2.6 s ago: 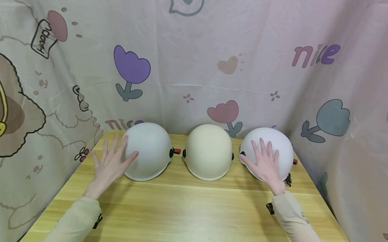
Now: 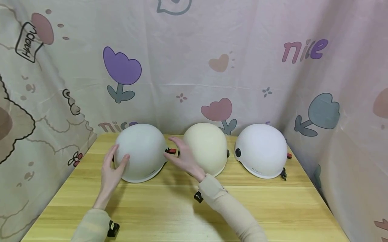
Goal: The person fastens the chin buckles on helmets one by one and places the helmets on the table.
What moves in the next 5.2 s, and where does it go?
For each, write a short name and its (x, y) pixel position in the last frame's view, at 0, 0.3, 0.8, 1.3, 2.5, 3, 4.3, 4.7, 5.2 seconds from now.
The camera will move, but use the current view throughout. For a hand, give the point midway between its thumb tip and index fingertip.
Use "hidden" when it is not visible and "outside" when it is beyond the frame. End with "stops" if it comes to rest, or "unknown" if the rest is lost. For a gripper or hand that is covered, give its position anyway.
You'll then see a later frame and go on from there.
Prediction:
light gray helmet with black lining and chin strap: (141, 153) (141, 153) (141, 153) (141, 152) (140, 152) (139, 153) (138, 146) stops
left hand: (116, 151) (116, 151) (119, 149) (119, 147) (115, 147) (114, 148) (117, 140) (113, 139) (111, 137)
right hand: (161, 146) (157, 146) (153, 145) (150, 143) (149, 145) (149, 144) (149, 140) stops

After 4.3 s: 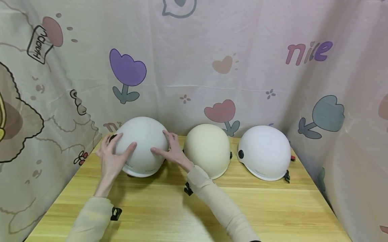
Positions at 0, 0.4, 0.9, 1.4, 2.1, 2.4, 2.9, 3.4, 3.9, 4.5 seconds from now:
left hand: (122, 139) (118, 138) (116, 136) (117, 134) (115, 133) (117, 133) (119, 129) (118, 131) (128, 134) (126, 139)

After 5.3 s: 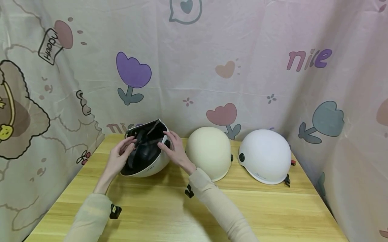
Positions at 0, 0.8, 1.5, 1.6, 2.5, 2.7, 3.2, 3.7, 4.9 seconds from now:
left hand: (128, 142) (126, 145) (115, 151) (115, 150) (112, 151) (111, 150) (112, 151) (112, 150) (117, 152)
right hand: (155, 138) (163, 143) (160, 146) (160, 147) (159, 151) (160, 151) (161, 149) (162, 148) (166, 153)

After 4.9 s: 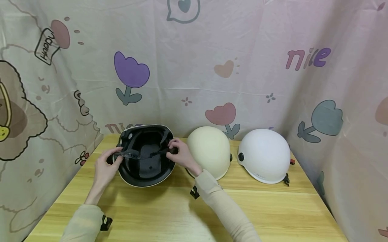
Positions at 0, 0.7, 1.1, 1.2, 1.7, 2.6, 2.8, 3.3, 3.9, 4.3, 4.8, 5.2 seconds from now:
left hand: (116, 152) (117, 153) (118, 152) (118, 152) (121, 154) (121, 155) (121, 155) (122, 156) (121, 156) (125, 155) stops
right hand: (165, 154) (155, 150) (154, 153) (155, 155) (162, 154) (155, 147) (156, 144) (156, 150) (158, 148) (163, 146) (162, 145) (157, 147)

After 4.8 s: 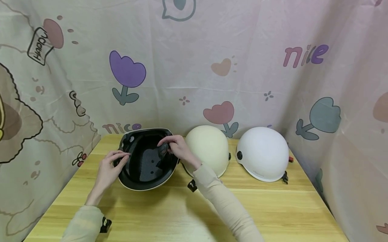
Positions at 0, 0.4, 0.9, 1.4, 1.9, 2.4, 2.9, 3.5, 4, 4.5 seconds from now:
right hand: (160, 145) (154, 147) (155, 145) (157, 146) (155, 148) (156, 146) (155, 146) (155, 141) (160, 134) (164, 141)

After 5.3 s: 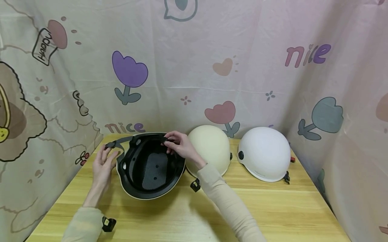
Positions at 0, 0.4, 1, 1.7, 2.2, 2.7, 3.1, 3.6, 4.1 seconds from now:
left hand: (102, 148) (96, 146) (107, 143) (132, 153) (139, 159) (139, 154) (138, 158) (138, 162) (139, 162)
right hand: (160, 141) (160, 140) (160, 140) (155, 144) (155, 146) (156, 144) (154, 147) stops

